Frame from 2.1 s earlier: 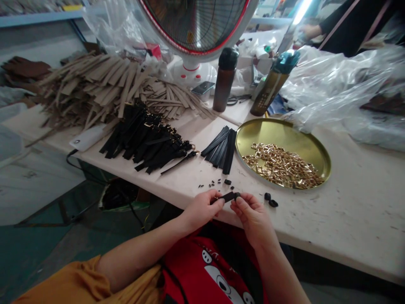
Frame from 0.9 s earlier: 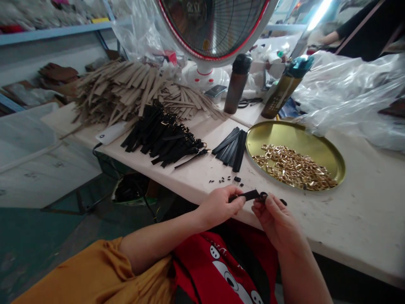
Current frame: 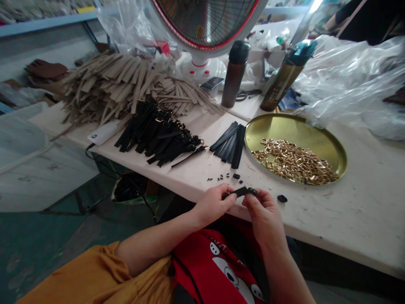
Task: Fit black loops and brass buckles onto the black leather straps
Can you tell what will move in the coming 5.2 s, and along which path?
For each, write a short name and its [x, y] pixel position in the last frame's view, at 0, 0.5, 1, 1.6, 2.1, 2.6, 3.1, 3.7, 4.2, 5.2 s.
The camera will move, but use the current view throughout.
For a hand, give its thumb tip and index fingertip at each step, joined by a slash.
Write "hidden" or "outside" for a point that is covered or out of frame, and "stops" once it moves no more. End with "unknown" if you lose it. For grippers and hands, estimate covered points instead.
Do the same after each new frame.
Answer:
black leather strap: [239, 193] [242, 199] [243, 201] [246, 208] [232, 218] [231, 214] [234, 215] [237, 217] [237, 228] [239, 238]
small black loop: [251, 192] [251, 199] [249, 201] [241, 207] [240, 220] [240, 216] [240, 216] [244, 219] [243, 228] [241, 237]
brass buckle: hidden hidden hidden hidden [253, 219] [254, 217] [251, 219] [259, 224] [260, 236] [263, 245]
left hand: [237, 196]/[236, 198] [238, 203]/[237, 206] [245, 205]/[245, 206] [238, 208]/[232, 204] [233, 226]/[230, 220] [232, 224]/[236, 213] [230, 216]/[233, 217] [239, 225]/[239, 224] [236, 237]/[229, 241] [237, 238]/[230, 250]
right hand: [248, 194]/[252, 193] [254, 199]/[254, 198] [253, 202]/[253, 200] [257, 207]/[249, 205] [245, 222]/[242, 218] [237, 213]/[240, 211] [235, 215]/[237, 215] [243, 216]/[244, 217] [243, 226]/[244, 227] [245, 236]/[243, 235]

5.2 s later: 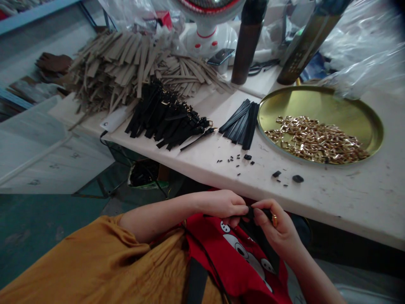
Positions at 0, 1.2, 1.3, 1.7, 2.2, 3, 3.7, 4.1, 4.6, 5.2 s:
black leather strap: [249, 213] [249, 201] [251, 201] [249, 202] [236, 216] [228, 214] [228, 209] [239, 204] [245, 201] [234, 193]
small black loop: [252, 213] [254, 202] [254, 201] [253, 203] [249, 217] [247, 209] [243, 206] [246, 206] [249, 204] hidden
brass buckle: [275, 220] [272, 210] [273, 210] [269, 215] [269, 221] [268, 214] [265, 213] [269, 210] hidden hidden
left hand: [248, 212]/[241, 223] [252, 205]/[248, 217] [252, 205]/[248, 216] [249, 209]/[245, 216] [248, 212]/[245, 218] [250, 202]/[244, 209] [244, 202]/[238, 204] [241, 214]/[238, 215] [246, 211]/[237, 216] [240, 201]/[235, 206]
right hand: [256, 212]/[254, 211] [256, 200]/[253, 197] [256, 200]/[253, 196] [255, 205]/[252, 198] [254, 215]/[249, 206] [251, 205]/[245, 196] [247, 203]/[242, 194] [252, 202]/[247, 194] [255, 200]/[245, 194] [246, 195]/[241, 184]

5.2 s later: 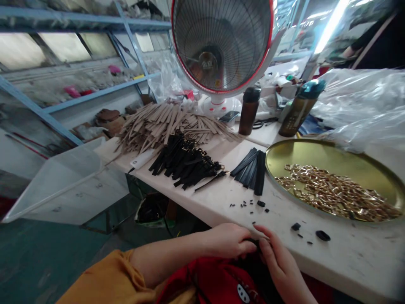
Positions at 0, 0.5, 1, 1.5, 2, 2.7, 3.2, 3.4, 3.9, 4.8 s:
black leather strap: [253, 242] [215, 171] [210, 177] stops
black leather strap: hidden hidden [250, 164] [279, 204] [251, 254] [251, 269] [261, 233] [258, 239] [265, 234] [261, 230]
small black loop: [296, 226] [296, 226] [296, 226] [296, 226] [296, 226] [301, 225] [299, 227] [293, 226] [288, 230] [288, 232]
left hand: [262, 256]/[256, 261] [219, 170]/[218, 162] [251, 174]/[248, 173] [283, 212]/[281, 207] [277, 245]/[274, 219] [274, 260]/[287, 250] [275, 234]/[282, 239] [276, 231]/[281, 240] [273, 230]/[271, 243] [271, 233]/[271, 243]
right hand: [267, 249]/[260, 233] [273, 236]/[268, 223] [277, 234]/[269, 225] [318, 228]/[310, 222] [294, 231]/[290, 225] [306, 230]/[301, 220] [302, 227]/[302, 231] [296, 225]/[294, 219] [290, 229]/[287, 222] [291, 233]/[285, 225]

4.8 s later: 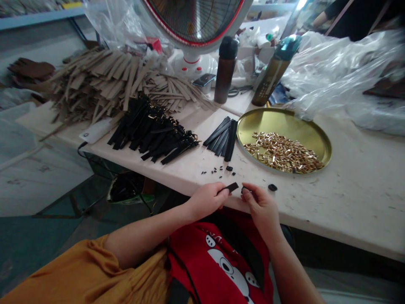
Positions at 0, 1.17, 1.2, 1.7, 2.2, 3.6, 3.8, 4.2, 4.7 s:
black leather strap: [221, 193] [216, 184] [217, 184] [223, 194] [227, 201] [216, 218] [209, 221] [209, 223] [218, 217]
small black loop: [244, 190] [241, 167] stops
small black loop: [229, 168] [228, 180] [229, 180] [231, 192] [234, 202] [244, 201] [238, 205] [240, 206] [241, 202]
left hand: [229, 193]/[230, 201] [219, 183]/[219, 192] [219, 183]/[219, 193] [225, 196]/[225, 204] [231, 203]/[228, 212] [223, 216]/[231, 219] [228, 216]/[233, 218] [228, 206]/[237, 221] [231, 210]/[234, 224]
right hand: [245, 190]/[242, 185] [230, 176]/[226, 172] [230, 177]/[227, 172] [232, 192]/[228, 186] [235, 198]/[228, 197] [245, 194]/[237, 194] [239, 197]/[235, 197] [243, 199]/[236, 198] [246, 196]/[236, 197]

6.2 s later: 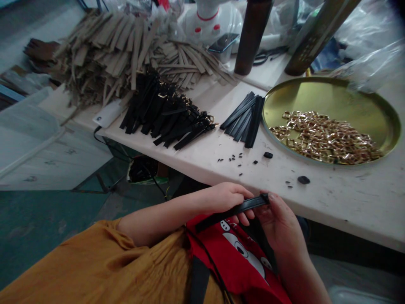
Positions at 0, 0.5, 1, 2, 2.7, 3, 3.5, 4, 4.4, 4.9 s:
black leather strap: [233, 211] [232, 209] [240, 202] [243, 192] [246, 197] [251, 201] [258, 196] [256, 180] [258, 177] [261, 163]
small black loop: [265, 198] [266, 199] [266, 199] [271, 193] [265, 193] [262, 197] [265, 194] [263, 178] [270, 176] hidden
left hand: [245, 202]/[260, 207] [246, 204]/[256, 205] [246, 203]/[247, 209] [254, 198]/[254, 197] [250, 202]/[248, 207] [254, 204]/[247, 208] [262, 199]/[256, 205] [260, 184]/[266, 171] [258, 180]/[265, 159] [259, 168]/[264, 148]
right hand: [270, 195]/[264, 193] [269, 197]/[263, 194] [269, 197]/[265, 194] [276, 192]/[274, 188] [268, 195]/[270, 193] [266, 202]/[265, 196] [269, 194]/[263, 191] [276, 180]/[272, 179] [270, 175]/[267, 176] [269, 160]/[264, 166]

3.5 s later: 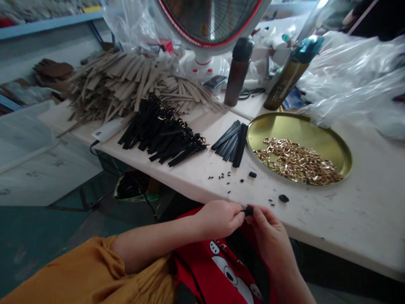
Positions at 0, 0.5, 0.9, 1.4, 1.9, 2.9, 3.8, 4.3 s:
black leather strap: [243, 212] [241, 196] [243, 194] [246, 182] [236, 174] [240, 175] [246, 179] [253, 175]
small black loop: [249, 210] [248, 195] [253, 193] hidden hidden hidden hidden hidden
brass buckle: hidden hidden hidden hidden [269, 155] [255, 167] [251, 177] [245, 175]
left hand: [246, 214]/[242, 221] [244, 200]/[250, 188] [242, 196]/[248, 178] [243, 186]/[248, 169] [239, 183]/[242, 181] [241, 174]/[241, 181] [250, 181]/[252, 185] [249, 179]/[246, 186]
right hand: [252, 210]/[249, 208] [258, 197]/[255, 196] [253, 192]/[251, 193] [252, 179]/[248, 185] [269, 160]/[269, 164] [259, 168]/[259, 163] [257, 173]/[255, 171] [253, 176]/[245, 174]

